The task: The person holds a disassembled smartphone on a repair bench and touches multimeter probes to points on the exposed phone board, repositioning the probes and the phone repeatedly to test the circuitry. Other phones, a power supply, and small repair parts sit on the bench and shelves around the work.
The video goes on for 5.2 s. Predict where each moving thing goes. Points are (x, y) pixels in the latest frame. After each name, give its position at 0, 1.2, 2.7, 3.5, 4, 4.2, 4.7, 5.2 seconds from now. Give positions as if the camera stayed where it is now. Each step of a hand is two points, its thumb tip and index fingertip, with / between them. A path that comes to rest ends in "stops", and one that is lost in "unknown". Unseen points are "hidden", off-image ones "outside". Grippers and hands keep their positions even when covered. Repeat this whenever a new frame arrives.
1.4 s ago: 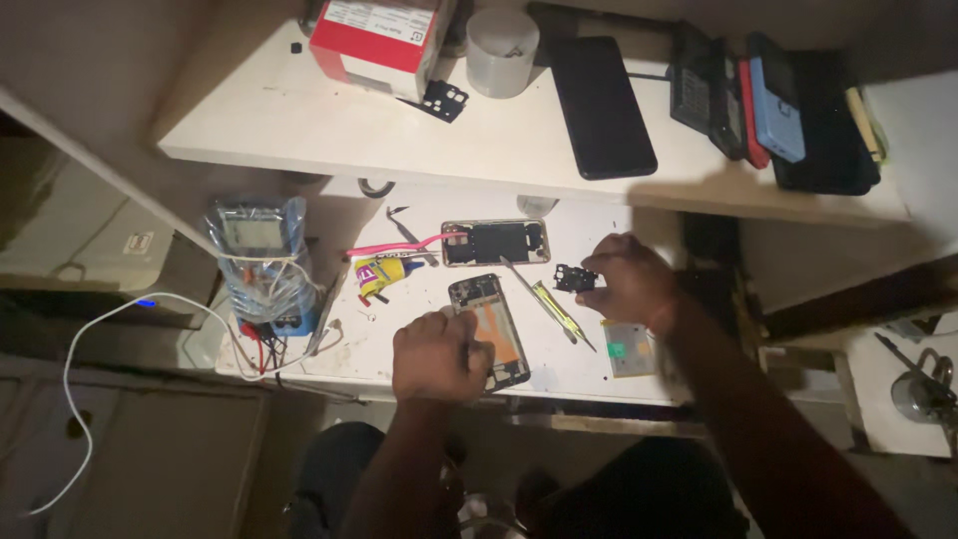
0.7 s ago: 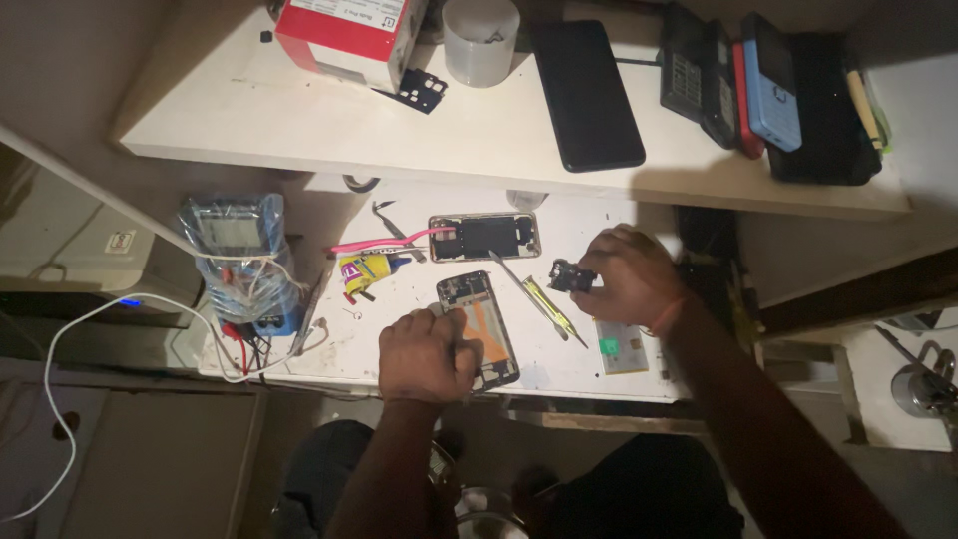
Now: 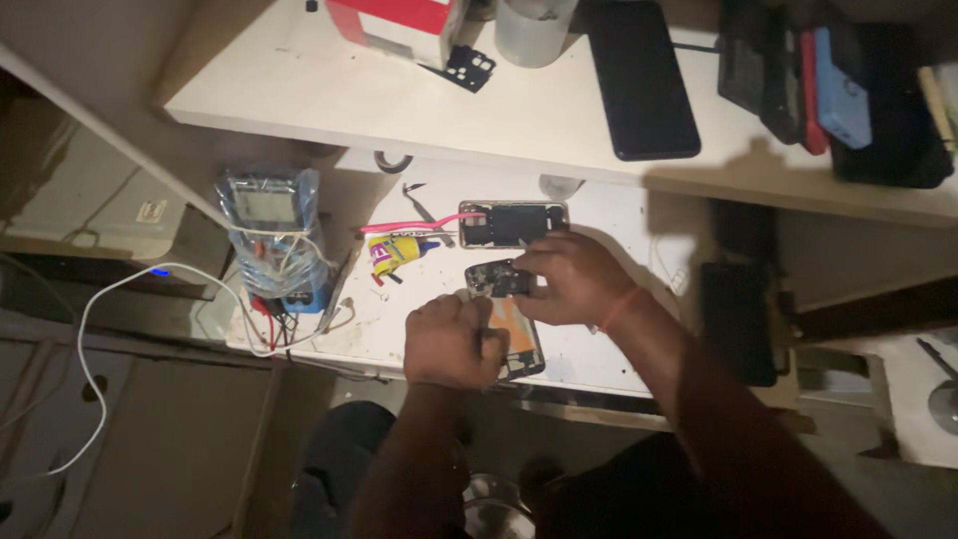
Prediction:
opened smartphone chassis with orange battery bay: (504, 319) (506, 322) (518, 335) stops
small black motherboard cover: (509, 280) (498, 275) (525, 291) (519, 290) (515, 287) stops
left hand: (496, 336)/(484, 308) (496, 337)/(468, 288) (503, 342)/(486, 291) stops
right hand: (523, 302)/(519, 267) (507, 295)/(499, 266) (529, 312)/(525, 281) (519, 309)/(509, 287) (516, 309)/(502, 285) (514, 310)/(499, 282) (515, 305)/(503, 281) (514, 307)/(498, 287)

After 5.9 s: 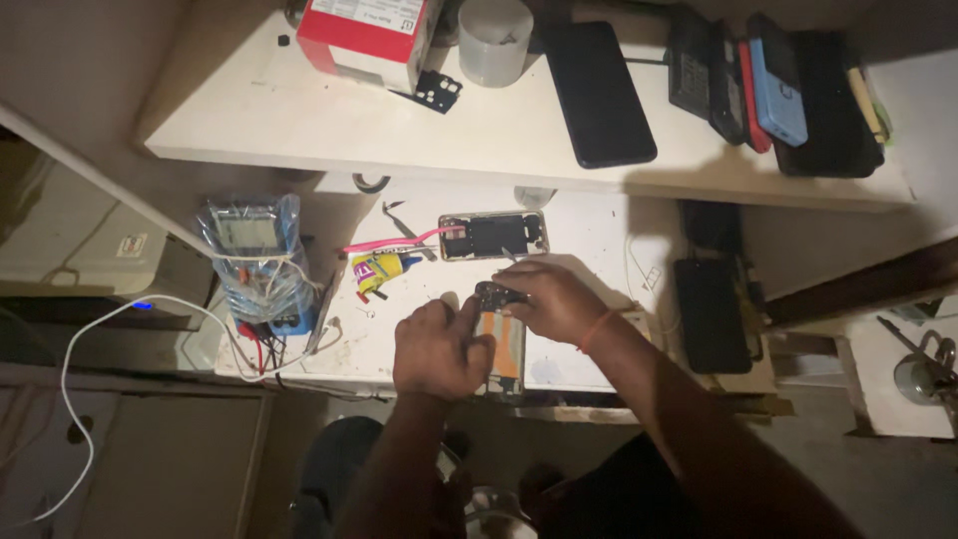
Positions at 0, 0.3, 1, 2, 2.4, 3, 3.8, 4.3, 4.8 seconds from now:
opened smartphone chassis with orange battery bay: (500, 338) (482, 337) (470, 320) stops
small black motherboard cover: (500, 295) (503, 298) (509, 314) stops
yellow-green precision screwdriver: hidden hidden hidden hidden hidden (559, 300) (591, 267) (569, 282) (555, 286)
left hand: (482, 339)/(474, 300) (476, 324)/(485, 291) (496, 345)/(494, 299) (504, 337)/(497, 300) (505, 338)/(496, 299) stops
right hand: (505, 312)/(494, 279) (504, 315)/(499, 294) (524, 309)/(524, 298) (525, 314)/(521, 312) (519, 321)/(517, 318) (566, 324)/(562, 313) (580, 286)/(594, 271) (545, 308)/(594, 253) (540, 309)/(577, 258)

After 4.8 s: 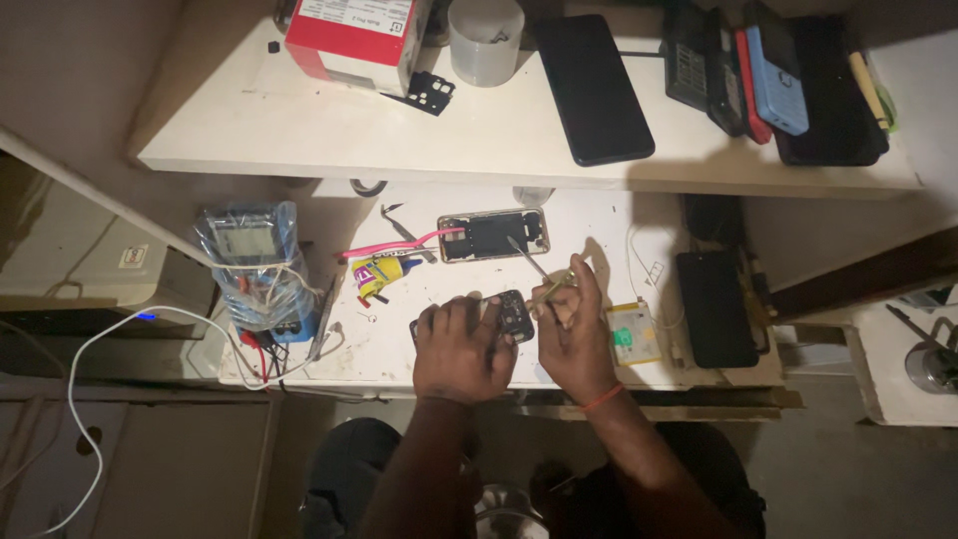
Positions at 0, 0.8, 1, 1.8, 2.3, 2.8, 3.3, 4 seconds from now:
yellow-green precision screwdriver: (557, 284) (551, 285) (550, 284) (544, 311) hidden hidden hidden hidden
right hand: (542, 307)/(578, 255) (541, 305)/(573, 256) (539, 307)/(569, 258) (520, 308)/(513, 290) (516, 311)/(525, 296) (516, 312)/(521, 295) (521, 307)/(525, 283) (517, 314)/(525, 289)

